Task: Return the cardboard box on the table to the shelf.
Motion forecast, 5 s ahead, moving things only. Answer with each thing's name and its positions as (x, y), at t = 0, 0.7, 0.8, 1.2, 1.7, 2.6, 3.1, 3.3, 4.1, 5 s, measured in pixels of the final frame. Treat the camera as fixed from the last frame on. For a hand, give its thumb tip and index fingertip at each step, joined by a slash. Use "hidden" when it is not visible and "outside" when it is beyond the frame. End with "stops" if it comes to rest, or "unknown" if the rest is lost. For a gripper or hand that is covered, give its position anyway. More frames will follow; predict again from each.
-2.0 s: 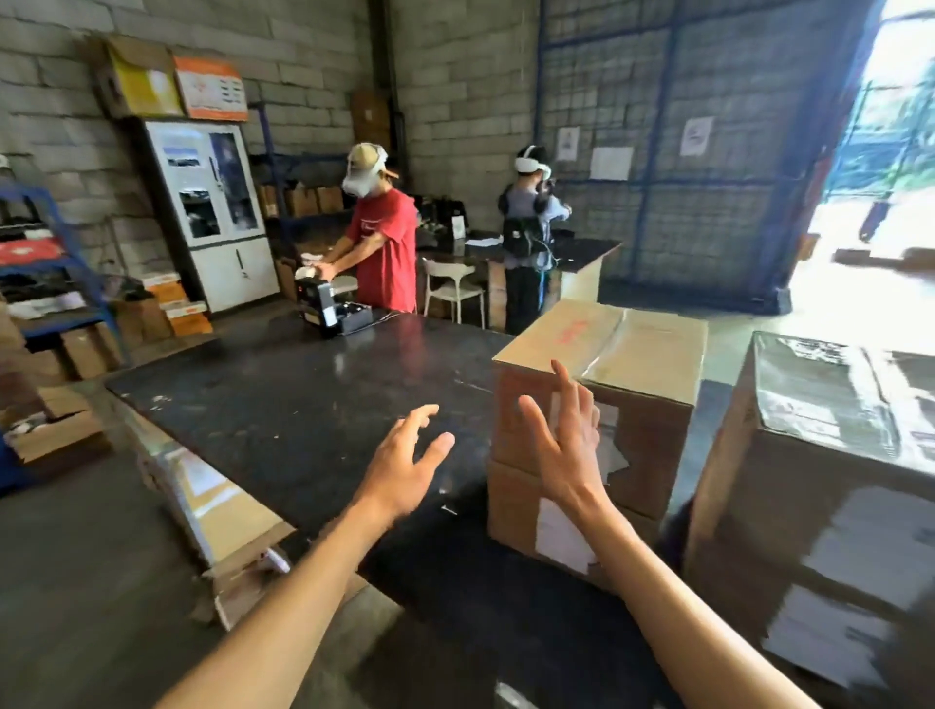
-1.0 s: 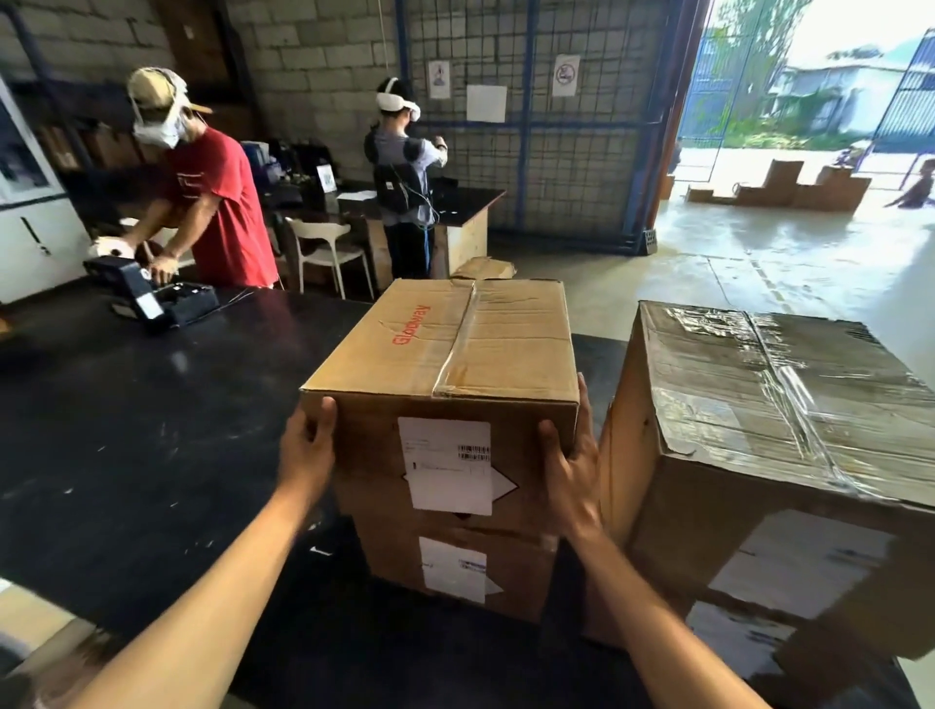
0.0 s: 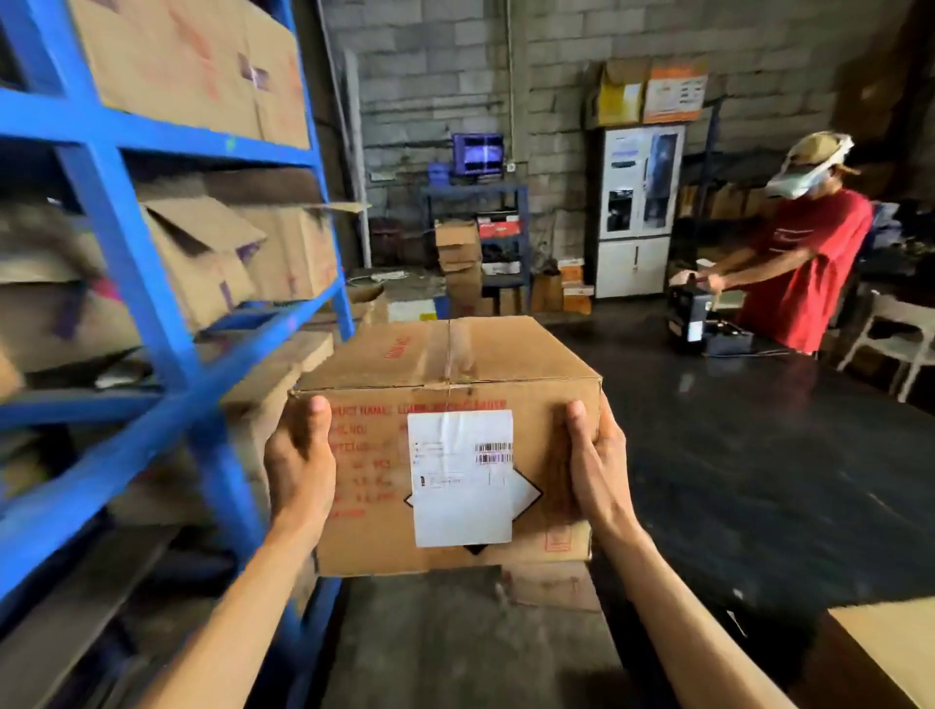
cardboard box with red print: (450, 449) outside hidden hidden hidden hidden hidden hidden hidden hidden
right hand: (571, 397)/(567, 369) (279, 471)/(247, 438) (177, 494)/(146, 457) unknown

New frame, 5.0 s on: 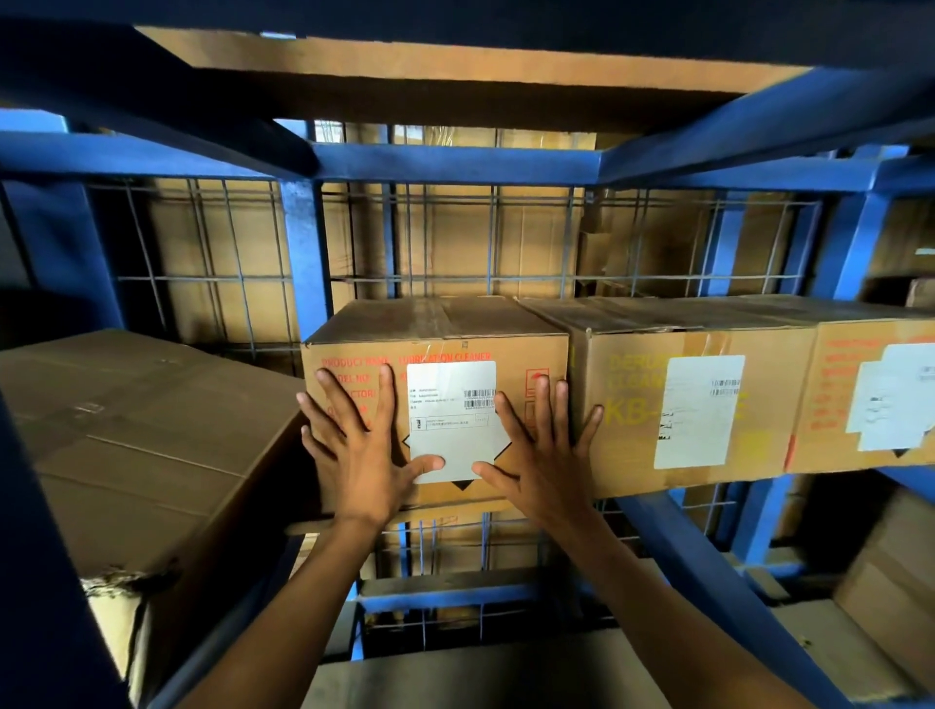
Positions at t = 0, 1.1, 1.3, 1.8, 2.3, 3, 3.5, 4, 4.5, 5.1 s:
cardboard box with red print: (438, 409) (445, 405) (448, 406) (445, 407) (530, 424) stops
left hand: (454, 457)/(379, 371) (458, 457)/(397, 375) (456, 461)/(397, 377) (446, 463)/(395, 375) (595, 493)/(583, 429) unknown
right hand: (476, 467)/(503, 390) (496, 459)/(528, 387) (504, 460)/(530, 391) (503, 463)/(529, 392) (650, 503)/(716, 427) unknown

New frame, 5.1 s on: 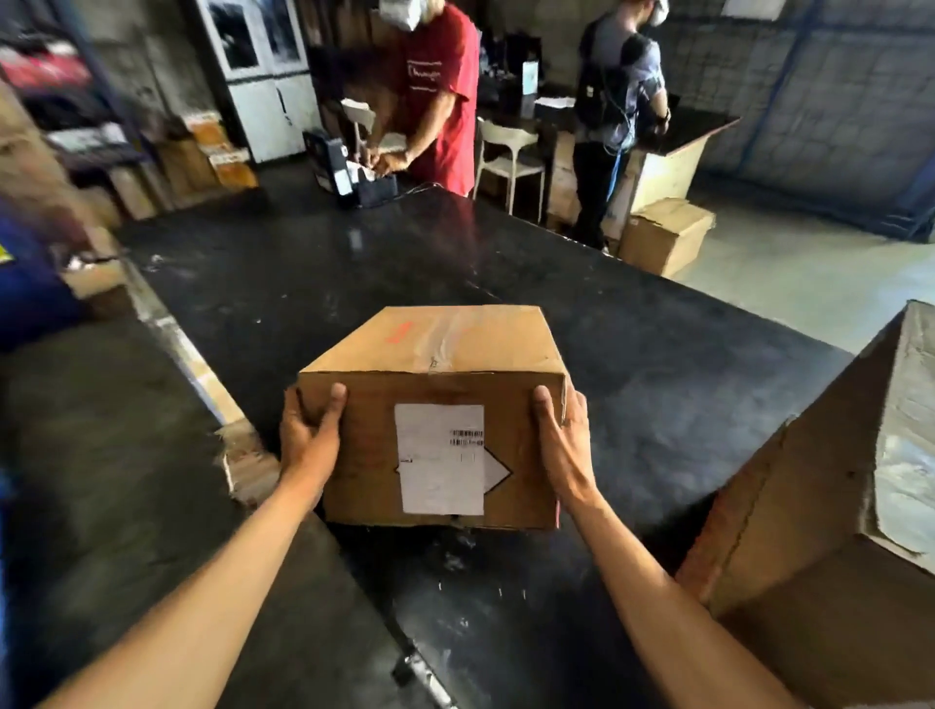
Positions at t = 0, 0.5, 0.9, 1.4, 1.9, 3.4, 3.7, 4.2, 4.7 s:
cardboard box with red print: (435, 421) outside hidden hidden hidden hidden hidden hidden hidden
left hand: (341, 384)/(325, 383) outside unknown
right hand: (542, 386)/(547, 363) (130, 371)/(133, 362) outside unknown

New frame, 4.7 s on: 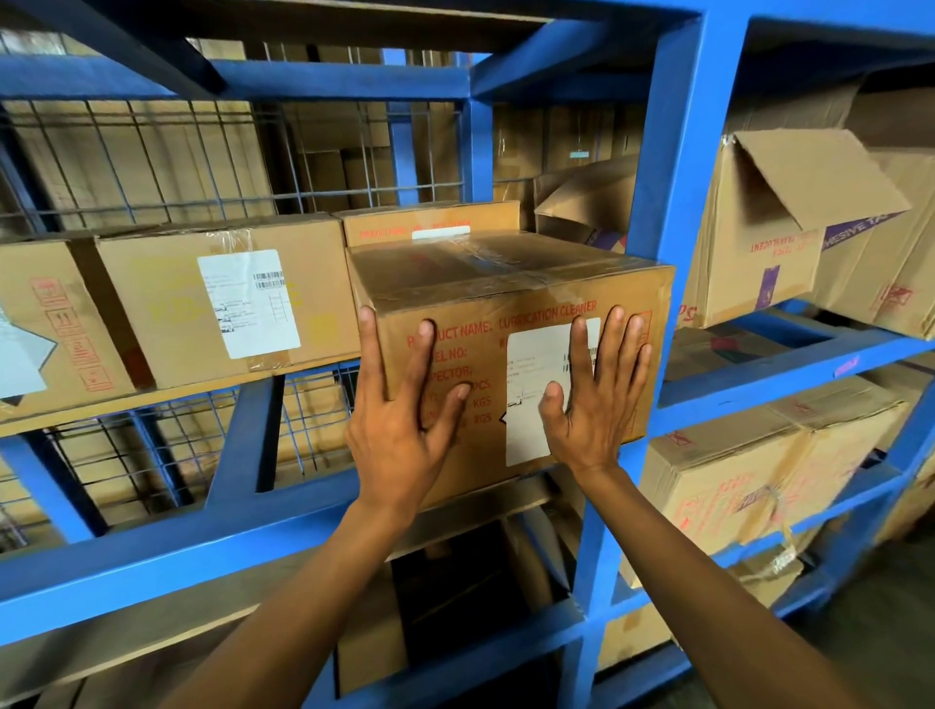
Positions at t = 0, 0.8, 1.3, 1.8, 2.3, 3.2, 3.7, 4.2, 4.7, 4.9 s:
left hand: (465, 381)/(420, 318) (581, 450)/(592, 414) outside unknown
right hand: (555, 369)/(589, 311) (678, 424)/(743, 363) unknown

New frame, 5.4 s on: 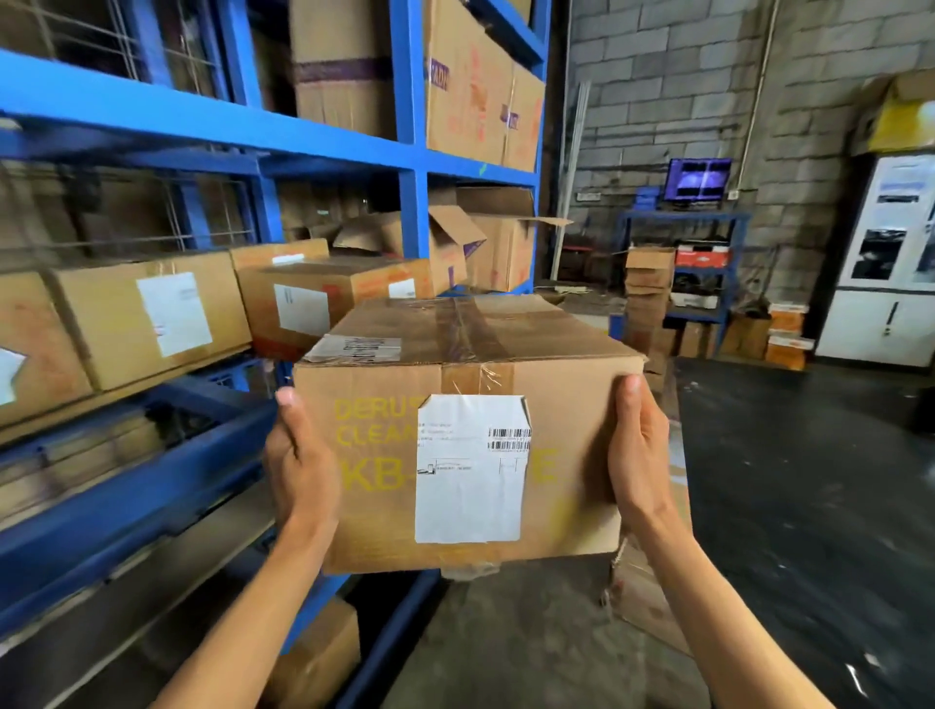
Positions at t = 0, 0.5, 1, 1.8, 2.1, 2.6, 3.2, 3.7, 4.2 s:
cardboard box with yellow print: (467, 439) (292, 507) (259, 438) (294, 344) (298, 343) (278, 333) stops
left hand: (277, 392)/(332, 414) outside/(73, 515) outside/(37, 441) (182, 338)/(161, 344) (226, 333)/(175, 318) (205, 339)/(163, 324) (244, 331)/(210, 300) (246, 338)/(213, 306) (253, 347)/(217, 310)
right hand: (636, 372)/(597, 355) (485, 388)/(451, 376) (441, 314)/(406, 311) (373, 283)/(365, 284) (363, 290)/(361, 288) (346, 292)/(351, 280) (315, 318)/(332, 284) (315, 325)/(332, 287) (324, 331)/(337, 291)

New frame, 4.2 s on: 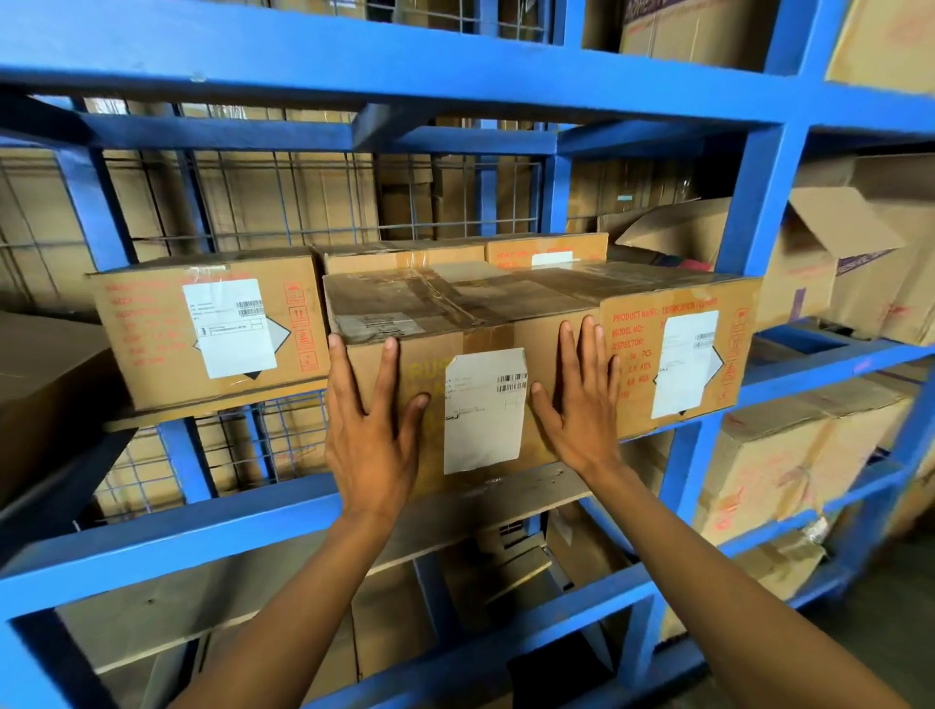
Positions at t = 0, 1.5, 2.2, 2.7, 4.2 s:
cardboard box with yellow print: (460, 380) (378, 408) hidden hidden hidden
left hand: (423, 390)/(386, 337) outside unknown
right hand: (537, 378)/(572, 324) outside unknown

